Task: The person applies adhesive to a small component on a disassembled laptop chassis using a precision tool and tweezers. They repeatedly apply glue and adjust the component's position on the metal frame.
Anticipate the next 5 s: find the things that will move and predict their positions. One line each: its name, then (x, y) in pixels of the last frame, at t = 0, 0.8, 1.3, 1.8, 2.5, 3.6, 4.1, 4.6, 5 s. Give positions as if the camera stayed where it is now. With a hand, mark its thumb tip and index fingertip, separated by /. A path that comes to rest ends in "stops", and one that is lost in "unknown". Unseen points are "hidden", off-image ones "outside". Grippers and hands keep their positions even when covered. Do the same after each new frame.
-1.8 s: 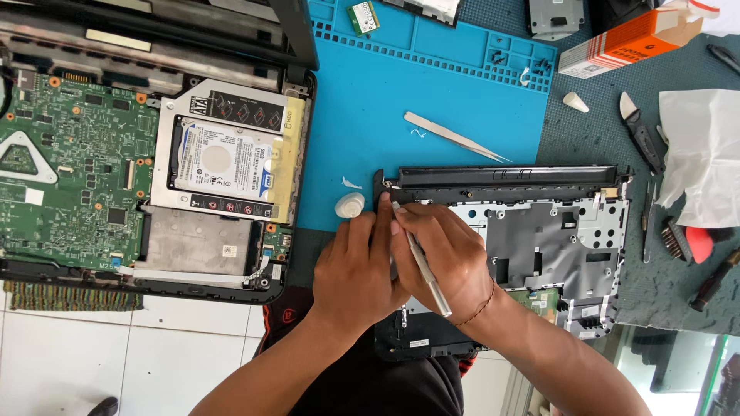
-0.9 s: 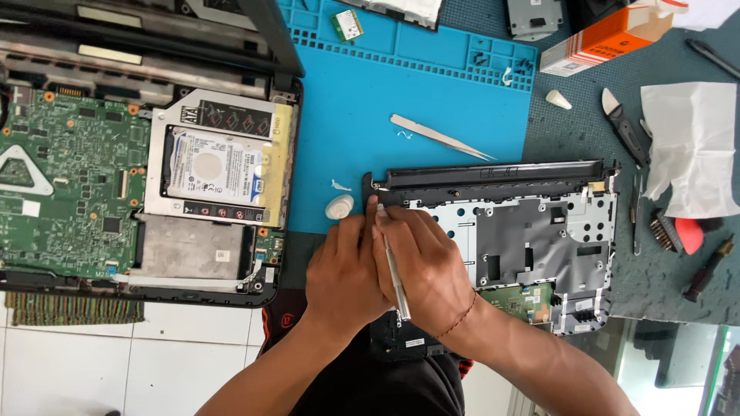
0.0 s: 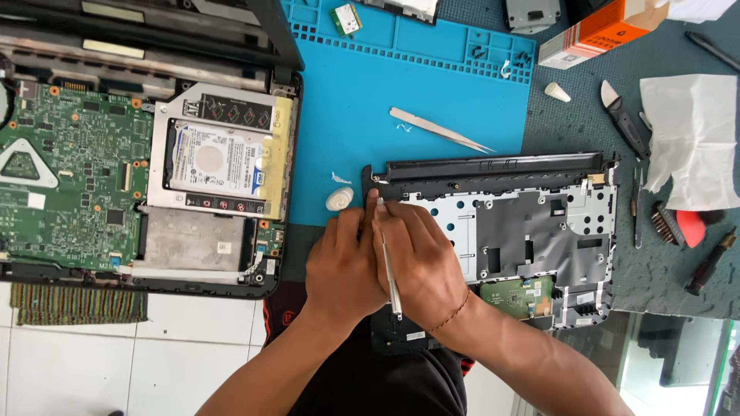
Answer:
silver precision knife: (388, 259) (387, 259) (381, 263) (388, 258) (396, 261) (457, 208) stops
left hand: (396, 238)/(377, 199) (392, 235)/(377, 194) (392, 232)/(378, 194) (382, 228)/(378, 194) (384, 231)/(379, 202) (399, 239)/(379, 187) stops
right hand: (376, 222)/(376, 213) (376, 219)/(378, 214) (379, 225)/(380, 216) (371, 216)/(378, 214) (374, 221)/(377, 221) (417, 193)/(409, 184) (419, 194)/(411, 188) (417, 195)/(405, 190) (416, 194)/(406, 191)

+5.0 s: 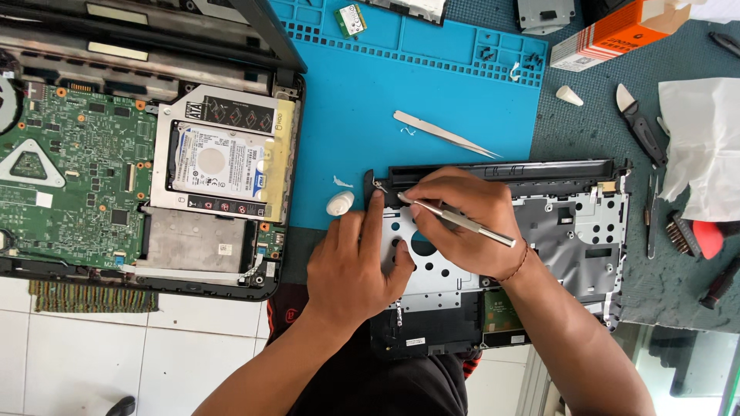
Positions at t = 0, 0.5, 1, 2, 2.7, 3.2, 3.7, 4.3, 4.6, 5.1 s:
silver precision knife: (459, 221) (463, 219) (466, 214) (449, 175) (469, 176) (461, 180) (461, 189) (591, 305) (653, 273) (524, 138)
left hand: (401, 245)/(381, 194) (402, 244)/(380, 193) (401, 244)/(384, 192) (401, 242)/(384, 192) (402, 243)/(385, 196) (401, 245)/(379, 205) (386, 239)/(384, 232) (352, 351)/(358, 333) (348, 323)/(342, 320) (353, 268)/(332, 258)
right hand: (417, 201)/(406, 198) (422, 201)/(409, 196) (422, 195)/(402, 191) (418, 177)/(402, 183) (428, 181)/(411, 181) (423, 178)/(407, 183) (423, 181)/(409, 186) (509, 260)/(494, 241) (551, 227)/(546, 231) (537, 142)/(536, 132)

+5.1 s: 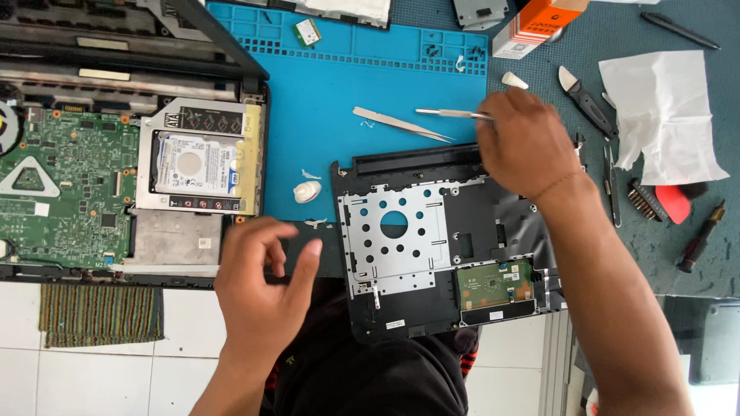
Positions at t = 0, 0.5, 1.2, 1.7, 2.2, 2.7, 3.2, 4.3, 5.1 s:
silver precision knife: (460, 114) (448, 124) stops
small white glue bottle: (306, 192) (302, 187) (300, 175) stops
small white tissue scrap: (459, 64) (459, 62) (402, 147) (342, 235) (348, 235) (353, 246) (346, 255) hidden (328, 211)
left hand: (313, 243)/(294, 236) (307, 196)/(273, 157) (306, 223)/(288, 228) (327, 235)/(333, 234) (344, 246)/(342, 230) (351, 254)/(347, 232) (341, 261)/(346, 249) (283, 241)/(289, 234) (323, 218)/(327, 206)
right hand: (484, 123)/(484, 115) (463, 72)/(466, 75) (378, 215)/(374, 215) (354, 238)/(354, 239) (363, 237)/(360, 244) (359, 251)/(361, 247) (355, 258)/(356, 256) (321, 264)/(331, 266) (337, 216)/(335, 212)

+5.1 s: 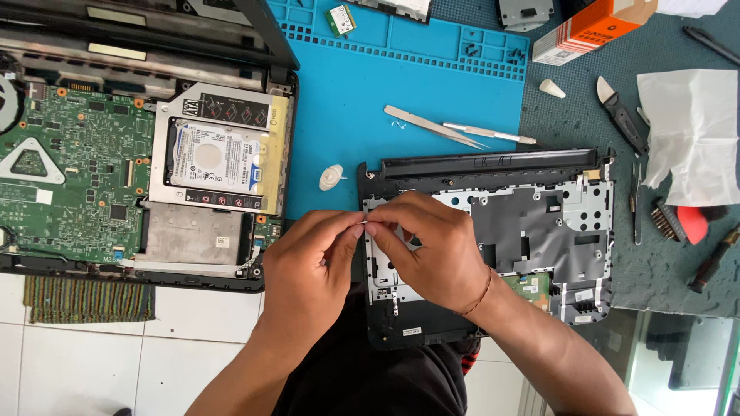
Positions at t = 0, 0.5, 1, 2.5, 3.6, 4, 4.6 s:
small white tissue scrap: (364, 221) (376, 182) (369, 176) (372, 203) (383, 226) (378, 224) hidden
left hand: (357, 227)/(362, 214) (354, 219)/(355, 209) (360, 221)/(368, 190) (370, 226)/(370, 198) (370, 226)/(379, 229) (368, 227)/(375, 225) (363, 221)/(365, 203)
right hand: (372, 226)/(369, 221) (387, 184)/(386, 187) (375, 180)/(376, 185) (380, 200)/(377, 200) (396, 228)/(390, 224) (388, 222)/(385, 224) (374, 207)/(374, 211)

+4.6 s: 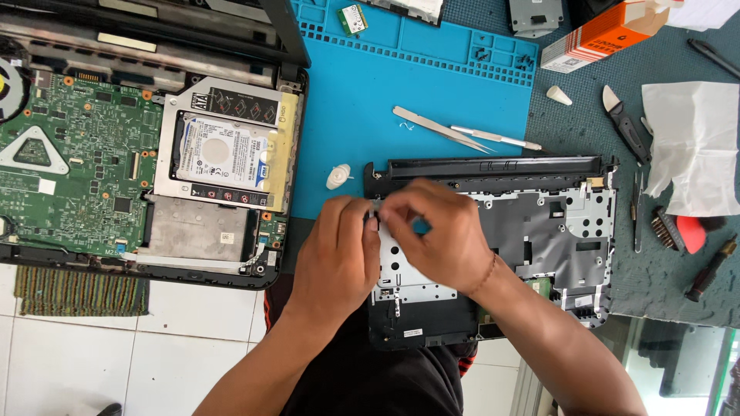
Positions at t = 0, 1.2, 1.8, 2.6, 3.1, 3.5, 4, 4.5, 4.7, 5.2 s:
metal tweezers: (443, 129) (443, 129) (443, 124) (463, 170) (443, 185) (441, 186) (440, 189) stops
left hand: (370, 222)/(373, 203) (371, 218)/(375, 180) stops
right hand: (383, 208)/(383, 212) (380, 181)/(381, 182) (454, 135)/(448, 126) (431, 187)/(444, 167) (407, 188)/(420, 183) (408, 187)/(419, 182) (406, 188)/(418, 185) stops

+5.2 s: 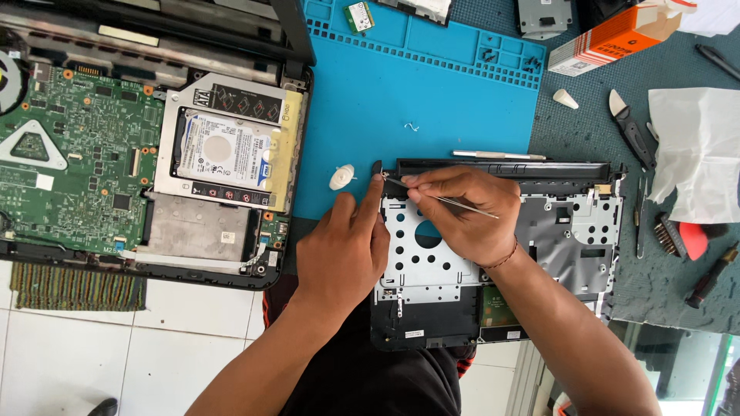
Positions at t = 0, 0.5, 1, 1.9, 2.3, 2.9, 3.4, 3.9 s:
metal tweezers: (443, 198) (444, 196) (443, 197) (442, 206) (442, 203) (447, 187) (451, 186) (445, 178)
right hand: (407, 192)/(418, 191) (410, 190)/(420, 187) (407, 190)/(418, 189) (407, 197)/(415, 198) (408, 193)/(416, 194) (415, 184)/(423, 180) (419, 182)/(429, 179) (410, 175)/(416, 172)

